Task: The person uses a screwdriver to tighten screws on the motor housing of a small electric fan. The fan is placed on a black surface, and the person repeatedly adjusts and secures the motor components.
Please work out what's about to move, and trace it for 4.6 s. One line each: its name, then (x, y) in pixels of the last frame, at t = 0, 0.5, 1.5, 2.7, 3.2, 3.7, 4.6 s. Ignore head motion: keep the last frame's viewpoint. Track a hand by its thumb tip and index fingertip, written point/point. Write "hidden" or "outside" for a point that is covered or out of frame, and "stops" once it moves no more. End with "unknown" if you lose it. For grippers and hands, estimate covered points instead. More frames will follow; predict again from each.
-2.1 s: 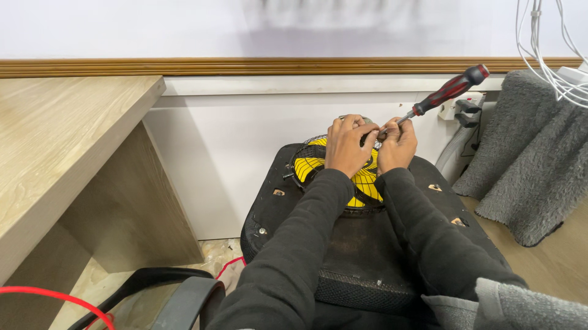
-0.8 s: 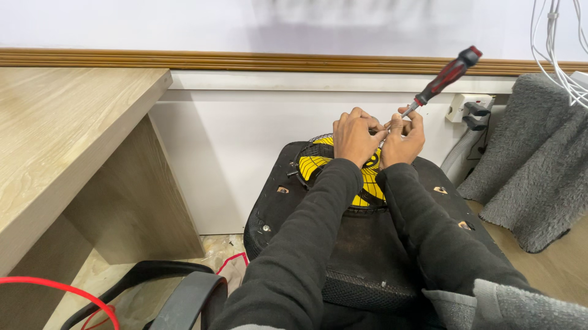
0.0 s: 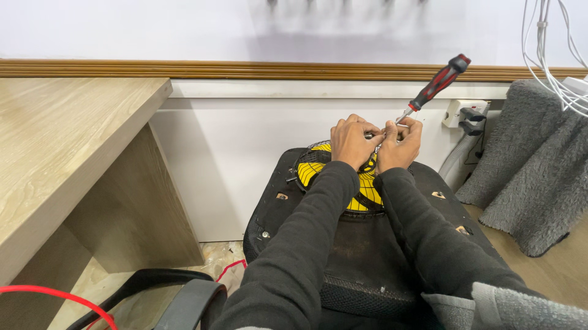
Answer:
red and black screwdriver: (422, 99) (408, 88) (398, 87) stops
right hand: (391, 123)/(398, 122) (387, 119)/(386, 116) (386, 120)/(383, 117) (386, 118)/(381, 116) (382, 120)/(378, 118) (384, 121)/(387, 117) (383, 121)/(383, 118)

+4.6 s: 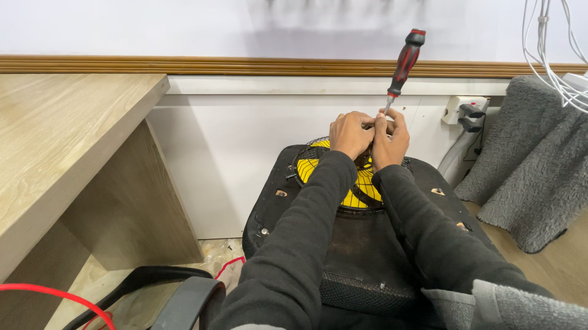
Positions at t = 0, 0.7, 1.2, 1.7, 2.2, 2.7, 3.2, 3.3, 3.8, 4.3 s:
red and black screwdriver: (396, 85) (392, 85) (395, 84) (387, 84) (396, 85) (404, 87) (404, 87) (410, 89) (408, 87) (402, 85)

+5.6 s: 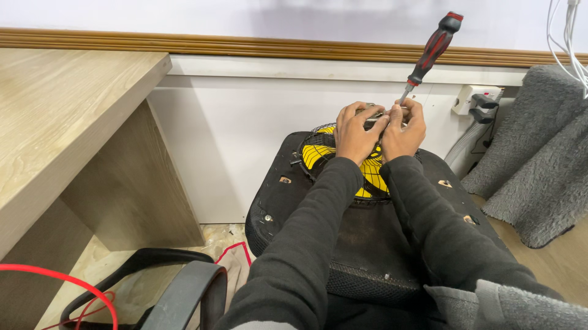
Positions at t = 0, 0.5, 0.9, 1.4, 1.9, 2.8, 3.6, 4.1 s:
right hand: (395, 108)/(397, 104) (393, 103)/(383, 104) (397, 102)/(395, 107) (394, 103)/(388, 107) (399, 104)/(401, 105) (391, 103)/(390, 105) (395, 105)/(391, 105) (396, 105)/(386, 108)

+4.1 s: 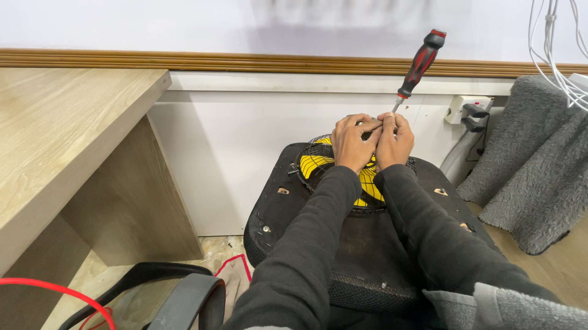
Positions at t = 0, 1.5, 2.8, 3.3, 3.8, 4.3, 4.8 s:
red and black screwdriver: (409, 85) (404, 83) (391, 83) (396, 85) (393, 84) (444, 113) (434, 114)
left hand: (382, 131)/(381, 125) (381, 131)/(379, 125) (379, 130)/(376, 125) (378, 130)/(375, 124) (378, 130)/(375, 125) (346, 115)/(347, 110) (316, 147)/(299, 136)
right hand: (389, 115)/(380, 119) (387, 113)/(379, 116) (382, 117)/(381, 113) (380, 118)/(383, 121) (380, 117)/(380, 118) (413, 128)/(404, 132) (409, 130)/(405, 135)

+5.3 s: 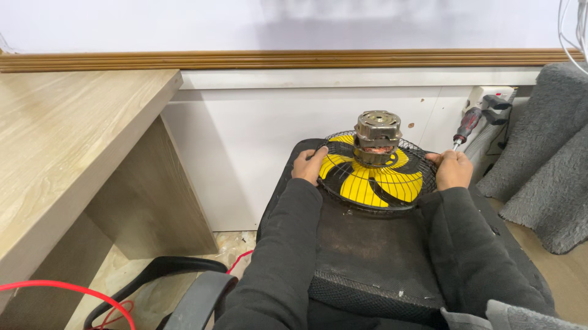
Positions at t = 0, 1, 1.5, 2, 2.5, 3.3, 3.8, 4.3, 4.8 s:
red and black screwdriver: (463, 133) (465, 143) (479, 127) (463, 132) (444, 135) (433, 131) (453, 131) (461, 109) (439, 103)
small yellow-bladed fan with metal motor: (375, 165) (373, 173) (373, 176) (381, 177) stops
left hand: (325, 149)/(315, 152) (346, 164)/(326, 171) (346, 179)/(326, 179) (394, 162)/(355, 117) (392, 167)/(368, 139) (392, 165)/(364, 140) (391, 165)/(361, 126) (396, 155)/(367, 116) (395, 144)/(381, 109)
right hand: (449, 152)/(441, 153) (451, 160)/(443, 161) (440, 147)/(434, 149) (426, 143)/(415, 144) (418, 148)/(407, 151) (406, 148)/(398, 153) (422, 146)/(415, 149) (421, 124)/(416, 127) (408, 128)/(410, 129)

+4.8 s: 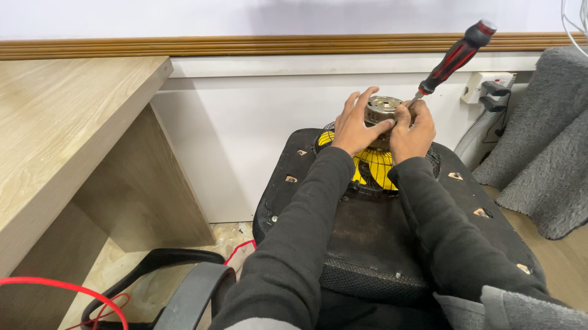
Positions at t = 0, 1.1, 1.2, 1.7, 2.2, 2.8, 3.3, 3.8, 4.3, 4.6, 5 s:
red and black screwdriver: (433, 81) (490, 155) (473, 158) (469, 158) (468, 159) (478, 155) (515, 140) (502, 99) (439, 78) stops
black chair seat: (384, 215) (384, 215) (384, 215) (383, 216) (377, 230) (375, 229) (377, 224) stops
left hand: (389, 126)/(375, 90) (315, 127)/(316, 124) (316, 133)/(315, 135) (301, 153)/(280, 157) (289, 166)/(261, 169) (285, 168)/(259, 167) (359, 121)/(347, 103) (388, 132)/(392, 111) (379, 132)/(389, 117) (384, 126)/(389, 113) (387, 126)/(390, 112)
right hand: (402, 108)/(404, 109) (461, 156)/(455, 160) (458, 156)/(452, 161) (469, 171)/(471, 177) (476, 172)/(472, 183) (479, 166)/(475, 173) (477, 145)/(468, 151) (456, 106)/(447, 113) (405, 98)/(401, 107) stops

